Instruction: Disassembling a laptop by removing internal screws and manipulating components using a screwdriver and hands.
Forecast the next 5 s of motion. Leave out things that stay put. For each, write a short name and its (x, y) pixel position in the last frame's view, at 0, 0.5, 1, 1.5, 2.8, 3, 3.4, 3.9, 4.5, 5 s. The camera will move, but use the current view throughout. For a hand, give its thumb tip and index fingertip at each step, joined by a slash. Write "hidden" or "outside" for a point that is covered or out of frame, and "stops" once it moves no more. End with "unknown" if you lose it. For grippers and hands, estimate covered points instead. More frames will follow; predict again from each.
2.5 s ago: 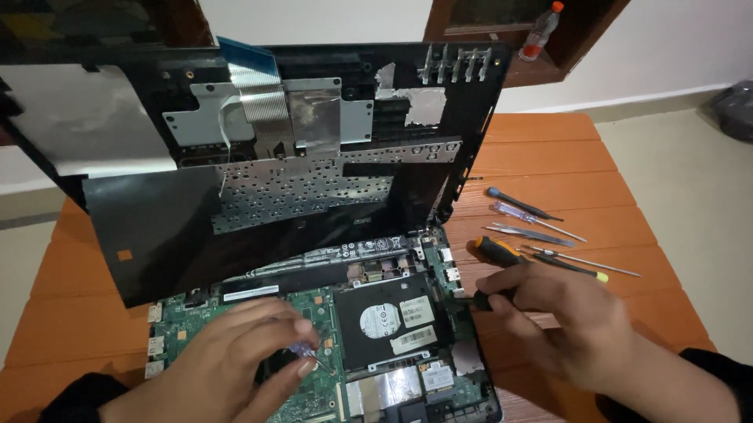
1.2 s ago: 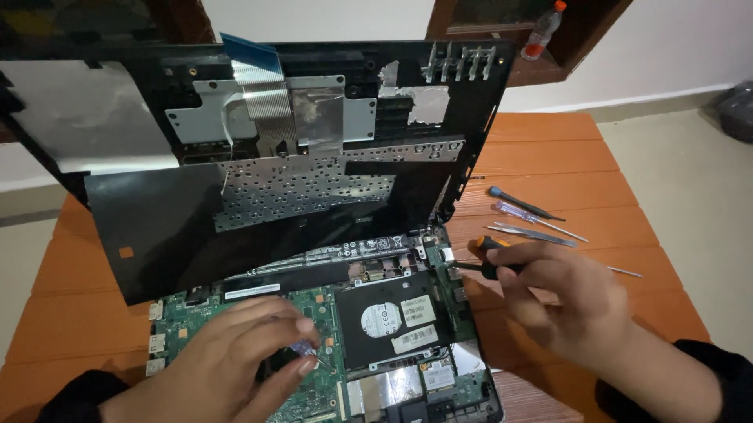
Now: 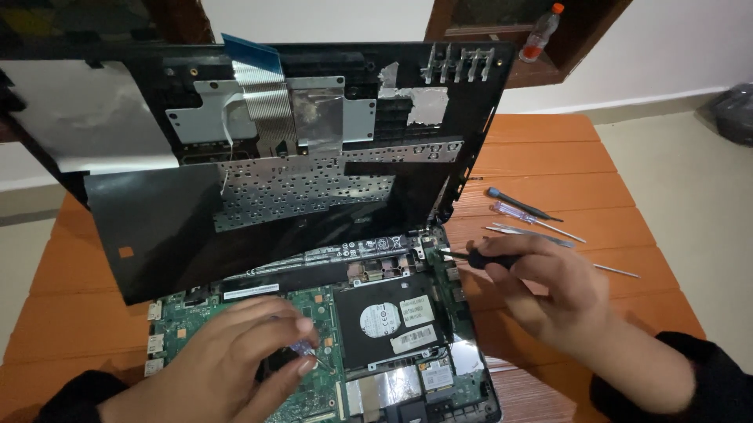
black-handled screwdriver: (482, 260) (479, 246) (480, 236) (486, 268) (454, 364) (453, 356) (454, 352) (455, 348) (495, 325) (442, 369)
small screwdriver with translucent purple handle: (304, 349) (302, 349) (301, 348) (301, 349) (275, 339) (253, 325) (257, 331) (237, 304) (245, 308) (246, 308)
left hand: (311, 361)/(313, 317) (310, 361)/(314, 317) (308, 365)/(314, 315) (302, 361)/(312, 317) (274, 351)/(266, 350) (278, 339)/(284, 329) (269, 351)/(271, 346) (254, 334)/(258, 329) (263, 329)/(262, 330) (264, 328)/(267, 327)
right hand: (494, 273)/(520, 282) (480, 272)/(499, 263) (500, 252)/(509, 239) (478, 296)/(483, 277) (520, 383)/(460, 390) (494, 404)/(452, 391) (486, 403)/(450, 385) (482, 404)/(451, 379) (512, 373)/(500, 343) (464, 419)/(432, 401)

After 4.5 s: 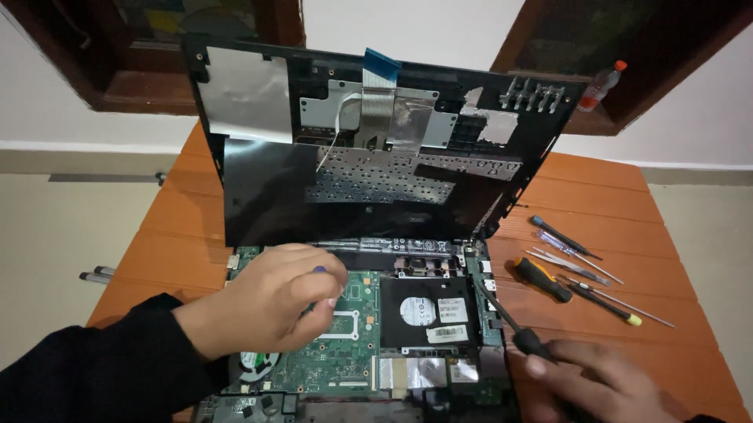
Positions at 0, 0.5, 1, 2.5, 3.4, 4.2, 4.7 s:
black-handled screwdriver: (527, 341) (468, 376) (466, 379) (461, 370) (461, 361) stops
small screwdriver with translucent purple handle: (320, 271) (322, 271) (344, 298) (409, 274) hidden hidden hidden
left hand: (329, 293)/(332, 291) (331, 292)/(337, 290) (361, 324)/(373, 313) (407, 285)/(419, 278) (390, 211)/(374, 256) (405, 252)/(383, 291) (419, 285)/(389, 322)
right hand: (538, 390)/(531, 355) outside/(453, 404) outside/(471, 413) (471, 422)/(459, 416) outside/(459, 412) stops

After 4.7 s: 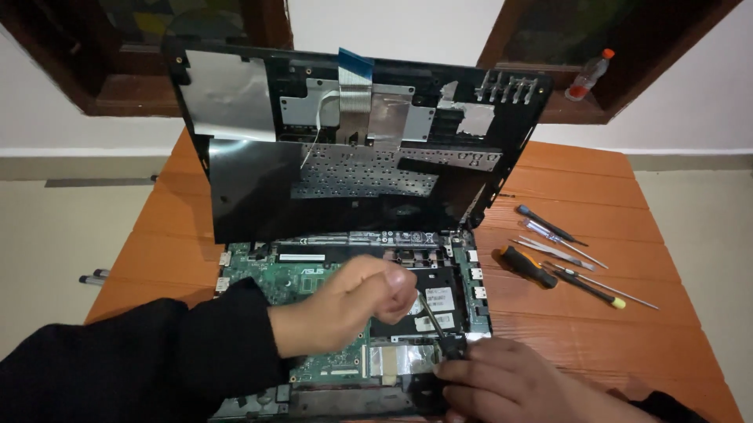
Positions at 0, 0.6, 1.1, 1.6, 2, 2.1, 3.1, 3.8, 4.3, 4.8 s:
left hand: (404, 273)/(376, 309) (412, 298)/(378, 335) (415, 284)/(385, 319) (399, 252)/(377, 293) (391, 236)/(372, 273) (391, 234)/(371, 272) (392, 234)/(364, 271) (363, 218)/(340, 255) (369, 219)/(345, 258) (374, 223)/(351, 263)

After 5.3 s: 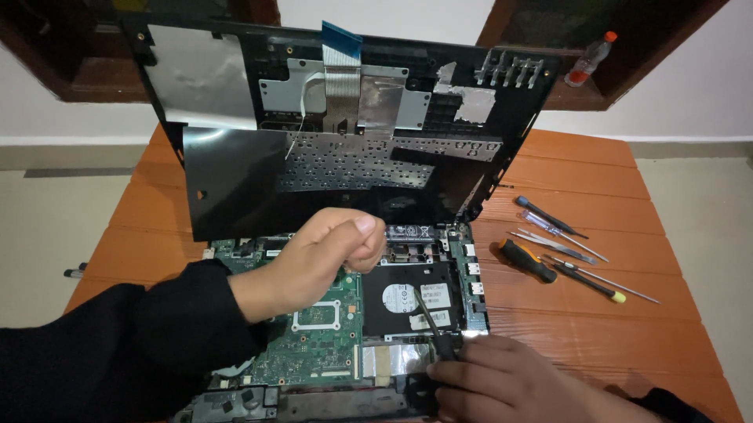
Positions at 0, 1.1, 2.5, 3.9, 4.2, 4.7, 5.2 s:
black-handled screwdriver: (444, 344) (430, 316) stops
left hand: (371, 220)/(343, 259) (373, 223)/(345, 261) (367, 218)/(338, 258) (399, 254)/(374, 257) (401, 257)/(377, 259) (399, 255)/(374, 255) (401, 265)/(379, 264)
right hand: (439, 414)/(439, 398) (431, 383)/(426, 361) (436, 402)/(422, 358) stops

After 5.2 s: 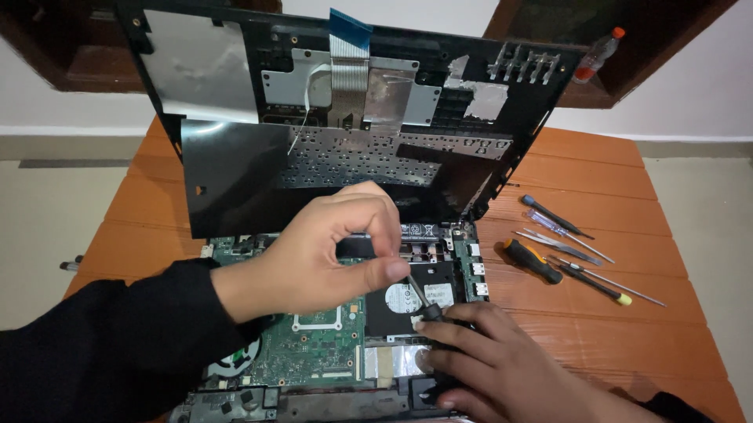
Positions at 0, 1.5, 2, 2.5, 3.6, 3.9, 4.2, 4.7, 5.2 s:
small screwdriver with translucent purple handle: hidden (381, 246) (385, 259) (390, 271) (399, 264) (394, 260) (366, 232) (327, 263) (306, 274)
left hand: (408, 267)/(384, 265) (382, 220)/(413, 228) (396, 240)/(416, 255) (409, 294)/(403, 277) (409, 276)/(419, 266) (410, 274)/(410, 260) (385, 247)/(383, 238) (345, 280)/(353, 263) (337, 270)/(353, 259)
right hand: (440, 403)/(422, 360) (439, 397)/(423, 359) (438, 397)/(424, 359) (439, 396)/(422, 359) (439, 395)/(422, 359) (438, 396)/(423, 358) (435, 392)/(426, 357) (461, 374)/(455, 342) (490, 300)/(486, 271)

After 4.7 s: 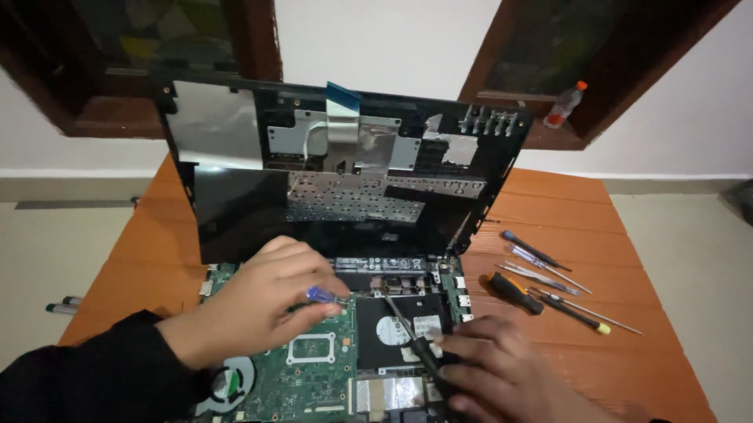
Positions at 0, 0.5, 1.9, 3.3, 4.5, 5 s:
small screwdriver with translucent purple handle: (322, 295) (302, 306) (339, 352) (329, 329) (327, 339) (325, 337)
left hand: (339, 311)/(346, 295) (331, 301)/(347, 292) (359, 361)/(388, 351) (359, 352)/(372, 335) (358, 354)/(359, 353) (357, 355)/(371, 340)
right hand: (451, 404)/(445, 372) (478, 330)/(472, 303) stops

